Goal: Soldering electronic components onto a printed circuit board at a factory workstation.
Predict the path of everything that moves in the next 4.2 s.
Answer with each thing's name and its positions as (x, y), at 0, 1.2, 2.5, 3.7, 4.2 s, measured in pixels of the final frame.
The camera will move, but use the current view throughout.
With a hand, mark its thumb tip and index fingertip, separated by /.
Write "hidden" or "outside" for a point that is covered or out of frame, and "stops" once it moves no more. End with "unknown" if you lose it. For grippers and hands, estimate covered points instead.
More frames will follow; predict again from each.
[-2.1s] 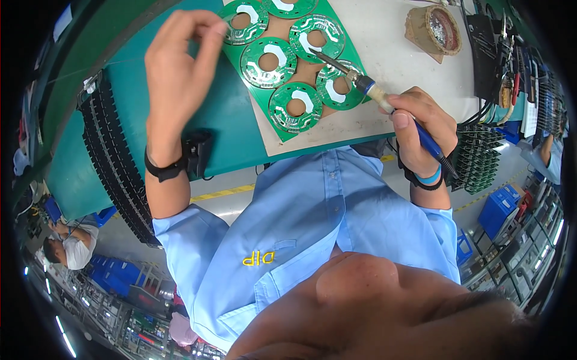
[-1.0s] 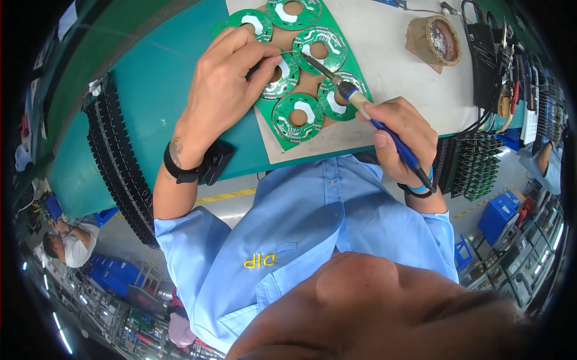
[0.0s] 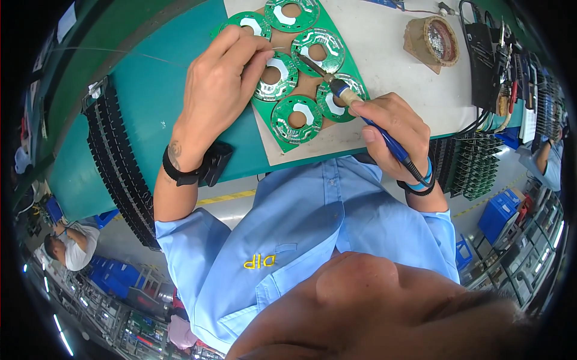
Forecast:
blue-handled soldering iron: (356, 102) (351, 105) (369, 93) (364, 95) (433, 99)
thin solder wire: (167, 57) (206, 22) (188, 27) (179, 32) (156, 38)
left hand: (267, 58)/(265, 48) (276, 56)/(283, 46) (277, 57)/(284, 45) (276, 53)/(284, 44) (256, 23)/(254, 16)
right hand: (366, 127)/(359, 104) (367, 133)/(350, 114) (383, 113)/(375, 90) (378, 116)/(370, 91) (427, 125)/(427, 100)

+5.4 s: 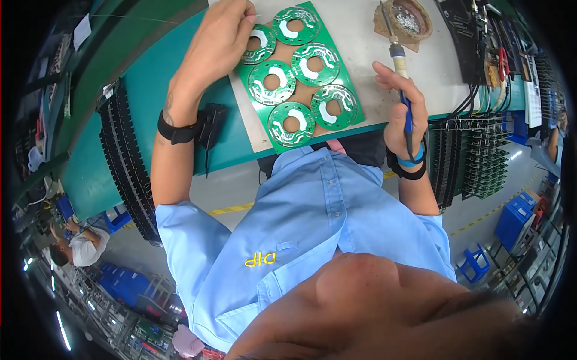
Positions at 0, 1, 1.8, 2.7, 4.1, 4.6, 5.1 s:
blue-handled soldering iron: (401, 72) (331, 84) (327, 87) (338, 78) (342, 69) (341, 70) (361, 79)
thin solder wire: (167, 22) (185, 57) (185, 53) (173, 58) (178, 58) (175, 58) (143, 63)
left hand: (253, 16)/(247, 15) (259, 61)/(264, 49) (260, 57)/(261, 52) (259, 57)/(258, 52) (262, 58)/(263, 53) (262, 58)/(263, 53) (216, 27)/(211, 28)
right hand: (395, 108)/(388, 74) (348, 108)/(337, 86) (345, 112)/(331, 89) (356, 98)/(348, 79) (362, 88)/(349, 70) (362, 88)/(347, 70) (381, 104)/(372, 80)

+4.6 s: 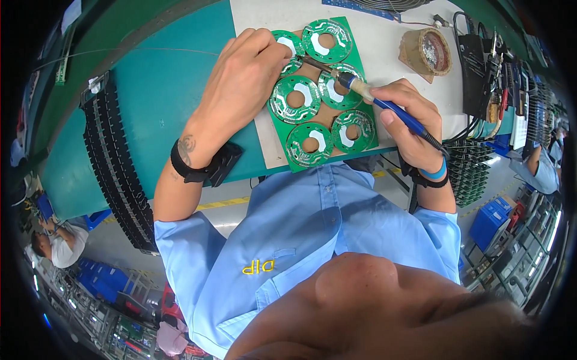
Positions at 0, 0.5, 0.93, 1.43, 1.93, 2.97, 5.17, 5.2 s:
blue-handled soldering iron: (365, 92) (383, 104) (437, 102) (413, 95) (386, 93) (371, 84) (376, 115) (374, 114)
thin solder wire: (180, 50) (141, 54) (152, 47) (165, 40) (179, 33) (192, 44) (172, 9) (175, 8)
left hand: (280, 63)/(282, 58) (232, 21)/(225, 20) (235, 27)/(230, 28) (226, 29)/(225, 27) (263, 51)/(259, 47) (276, 61)/(276, 55) (279, 37)/(277, 32) (280, 39)/(278, 33)
right hand: (382, 113)/(372, 93) (398, 131)/(393, 107) (432, 125)/(438, 109) (423, 124)/(421, 101) (409, 108)/(394, 91) (390, 101)/(378, 82) (390, 139)/(388, 121) (387, 139)/(385, 120)

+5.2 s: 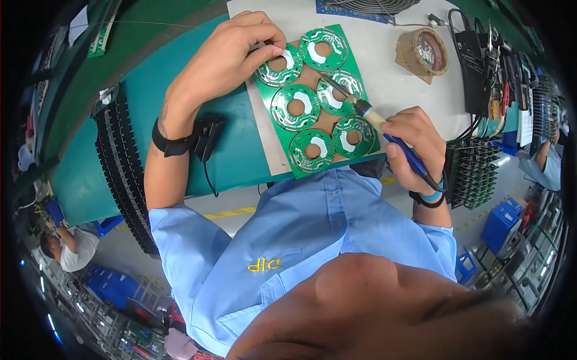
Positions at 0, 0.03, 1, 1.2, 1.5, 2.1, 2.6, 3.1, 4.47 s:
blue-handled soldering iron: (375, 120) (373, 119) (359, 109) (358, 109) (358, 109) (358, 109) (412, 117) (428, 100) (358, 98)
thin solder wire: (176, 25) (178, 25) (189, 29) (190, 29) (195, 30) (194, 32) (182, 28) (162, 42) hidden
left hand: (278, 49)/(276, 44) (279, 50)/(277, 45) (280, 52)/(280, 48) (281, 55)/(281, 51) (284, 59)/(284, 53) (282, 57)/(281, 52) (278, 50)/(276, 45) (268, 43)/(265, 38) unknown
right hand: (390, 143)/(387, 126) (387, 143)/(383, 125) (376, 135)/(365, 117) (376, 136)/(365, 117) (374, 136)/(364, 117) (376, 137)/(364, 118) (416, 145)/(412, 126) (428, 127)/(431, 108) (367, 125)/(364, 92)

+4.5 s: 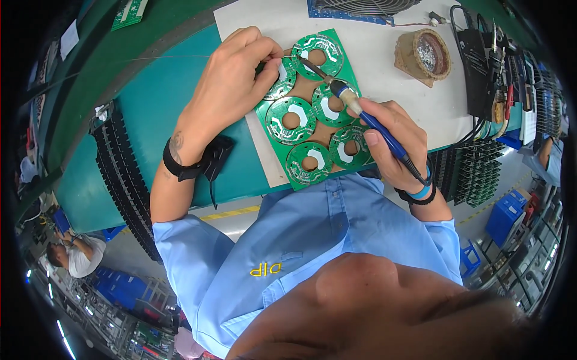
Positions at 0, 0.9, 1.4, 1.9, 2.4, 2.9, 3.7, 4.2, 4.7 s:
blue-handled soldering iron: (355, 106) (373, 116) (452, 108) (390, 110) (364, 114) (353, 105) (350, 112) (352, 109) (374, 125)
thin solder wire: hidden hidden (161, 42) (139, 54) (165, 42) (173, 41) (225, 24) (256, 18) hidden
right hand: (365, 133)/(361, 100) (386, 140)/(384, 109) (449, 131)/(452, 108) (404, 137)/(400, 114) (380, 137)/(368, 122) (371, 130)/(355, 116) (362, 128)/(348, 113) (360, 133)/(351, 120) (381, 147)/(379, 132)

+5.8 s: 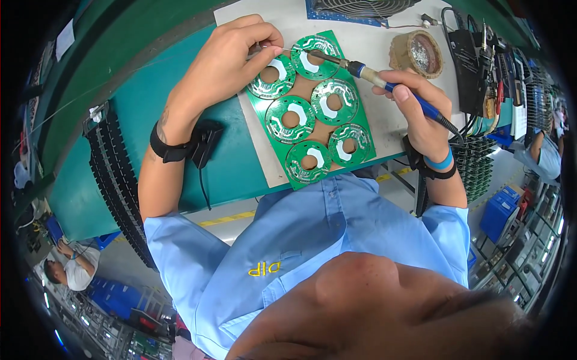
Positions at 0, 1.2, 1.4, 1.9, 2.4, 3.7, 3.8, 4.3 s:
blue-handled soldering iron: (376, 79) (369, 81) (367, 82) (367, 84) (367, 84) (426, 98) (424, 97) (409, 94)
left hand: (278, 49)/(275, 46) (283, 49)/(279, 45) (282, 50)/(279, 45) (286, 51)/(284, 47) (285, 51)/(283, 48) (262, 42)/(260, 31) (262, 56)/(256, 46) (231, 51)/(224, 51)
right hand: (394, 89)/(380, 76) (388, 92)/(375, 77) (385, 97)/(373, 80) (383, 101)/(372, 81) (381, 102)/(372, 82) (422, 120)/(428, 104) (415, 113)/(423, 100) (397, 106)/(410, 95)

